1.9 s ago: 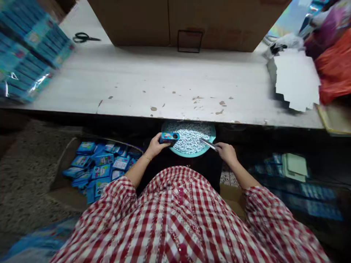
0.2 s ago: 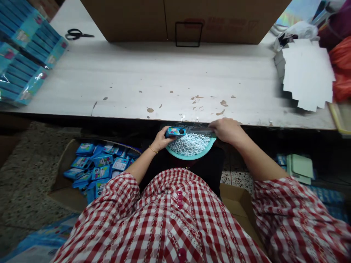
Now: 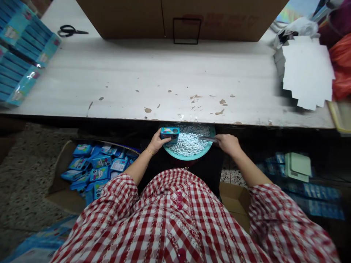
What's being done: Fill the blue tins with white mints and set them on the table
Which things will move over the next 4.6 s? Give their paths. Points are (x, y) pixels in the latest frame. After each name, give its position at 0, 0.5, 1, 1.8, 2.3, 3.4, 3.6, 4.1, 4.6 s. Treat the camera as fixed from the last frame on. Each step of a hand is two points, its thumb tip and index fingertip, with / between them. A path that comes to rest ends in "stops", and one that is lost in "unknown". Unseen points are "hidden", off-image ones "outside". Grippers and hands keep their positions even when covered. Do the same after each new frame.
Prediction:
narrow metal scoop: (207, 138) (190, 134) (190, 129) (192, 137) (193, 131) (192, 136) (190, 133) (190, 128) (191, 122)
right hand: (217, 139)/(213, 138) (198, 136)/(196, 135) (202, 128)/(199, 128) (197, 138)/(195, 138) (201, 132)/(198, 132) (195, 137)/(194, 137) (196, 135)/(194, 135) (200, 127)/(198, 128) (199, 123)/(201, 123)

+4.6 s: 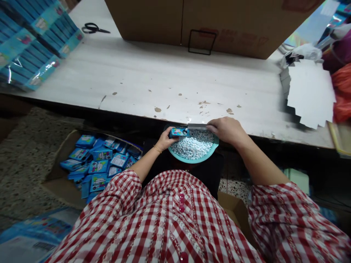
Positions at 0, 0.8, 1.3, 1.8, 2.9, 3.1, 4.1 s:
blue mint tin: (179, 133) (209, 104) (224, 89) stops
blue mint tin: hidden hidden hidden (117, 154) (181, 140) (173, 135) (182, 134)
narrow metal scoop: (199, 126) hidden hidden (203, 135) (196, 140) (197, 136) (207, 136)
left hand: (181, 139)/(177, 131) (154, 128)/(154, 125) unknown

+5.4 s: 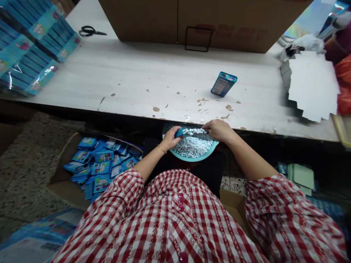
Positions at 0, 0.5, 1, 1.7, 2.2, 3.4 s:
narrow metal scoop: (195, 131) (207, 134) (197, 138) (195, 130) (195, 129) (199, 131)
right hand: (207, 130)/(202, 130) (222, 134)/(214, 134) (199, 138)/(196, 137) (207, 130)/(202, 132) (209, 127)/(203, 127) (208, 133)/(202, 132)

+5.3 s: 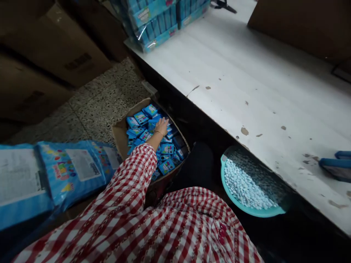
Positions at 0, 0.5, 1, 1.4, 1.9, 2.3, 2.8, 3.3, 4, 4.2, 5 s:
blue mint tin: hidden hidden (175, 144) (196, 170) (205, 155) (206, 155) (212, 191) (234, 183) (253, 176) (260, 180) (249, 174)
narrow metal scoop: hidden (307, 205) (277, 211) (264, 198) hidden hidden hidden hidden (281, 194) (284, 197) (267, 198)
left hand: (167, 131)/(168, 121) (168, 130)/(170, 126) (174, 146)/(174, 136) (199, 173)/(203, 163) (200, 168)/(205, 167) (210, 163)/(204, 155) (221, 195)/(216, 182) (235, 188)/(231, 171) (250, 180)/(252, 168) (256, 184)/(261, 175) (251, 177)/(248, 164)

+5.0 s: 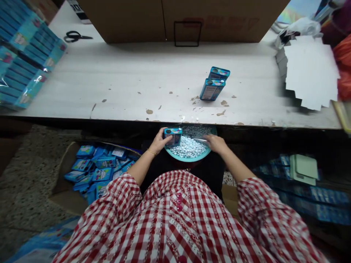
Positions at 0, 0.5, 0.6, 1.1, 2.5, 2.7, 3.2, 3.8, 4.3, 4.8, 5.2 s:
blue mint tin: (173, 135) (170, 134) (168, 133) (179, 132) (173, 133) (178, 132) (179, 132) (181, 135) (175, 133) (178, 134) (176, 136)
narrow metal scoop: (201, 140) (190, 134) (190, 134) (192, 131) (194, 130) (190, 131) (196, 129) (194, 138) (194, 131) (187, 132) (195, 134)
left hand: (172, 136)/(169, 129) (169, 138)/(165, 129) (168, 138)/(164, 129) (181, 137)/(181, 129) (174, 138)/(171, 130) (180, 137)/(179, 129) (180, 138)/(178, 130) (179, 136)/(176, 129) (175, 138)/(172, 130) (178, 140)/(178, 131) (173, 141)/(170, 133)
right hand: (205, 141)/(202, 137) (197, 139)/(193, 134) (199, 138)/(195, 134) (201, 131)/(196, 130) (205, 135)/(200, 131) (201, 133)/(196, 129) (209, 132)/(203, 128) (194, 140)/(192, 136) (203, 136)/(198, 131) (199, 133)/(194, 132) (208, 138)/(204, 133)

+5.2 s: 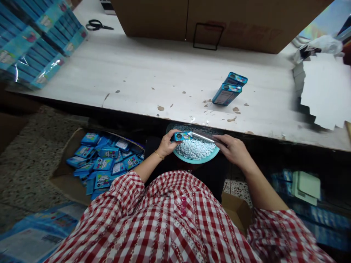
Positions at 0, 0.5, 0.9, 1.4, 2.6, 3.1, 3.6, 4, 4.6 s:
blue mint tin: (183, 137) (186, 136) (185, 136) (185, 135) (221, 101) (230, 97) stops
blue mint tin: hidden hidden hidden hidden hidden hidden (130, 162) (129, 163) (169, 173)
narrow metal scoop: (204, 137) (209, 136) (200, 143) (201, 136) (253, 129) (211, 142) (209, 141) (208, 143) (212, 147)
left hand: (181, 141)/(179, 133) (185, 140)/(181, 132) (182, 141)/(181, 133) (184, 139)/(184, 131) (220, 105)/(220, 90) (137, 121)/(129, 115) (141, 174)/(138, 168) (132, 168)/(127, 164) (165, 182)/(172, 166)
right hand: (218, 143)/(213, 137) (220, 143)/(216, 136) (203, 146)/(200, 142) (212, 143)/(207, 137) (247, 139)/(247, 135) (214, 150)/(215, 145) (212, 152)/(217, 147) (213, 153)/(217, 148) (217, 152)/(217, 148)

